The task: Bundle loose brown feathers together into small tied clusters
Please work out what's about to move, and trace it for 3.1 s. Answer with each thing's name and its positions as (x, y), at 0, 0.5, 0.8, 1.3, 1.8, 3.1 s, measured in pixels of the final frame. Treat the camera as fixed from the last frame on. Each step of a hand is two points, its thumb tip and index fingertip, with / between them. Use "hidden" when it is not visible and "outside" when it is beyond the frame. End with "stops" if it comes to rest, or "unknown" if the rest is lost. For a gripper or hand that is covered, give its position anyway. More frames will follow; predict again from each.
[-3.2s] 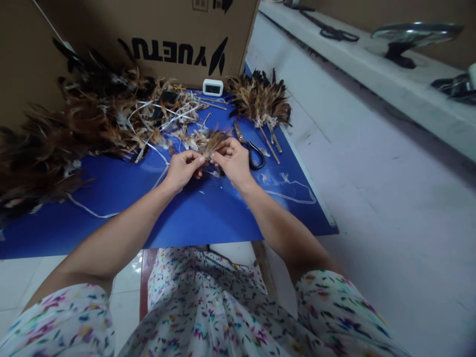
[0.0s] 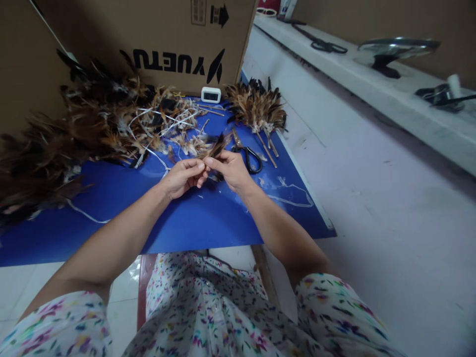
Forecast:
small bunch of brown feathers: (213, 152) (213, 151) (212, 150) (213, 151) (212, 152) (184, 132)
left hand: (209, 167)/(206, 171) (208, 167)/(204, 172) (208, 165)/(205, 171) (208, 166)/(205, 169) (210, 165)/(205, 170) (187, 144)/(183, 151)

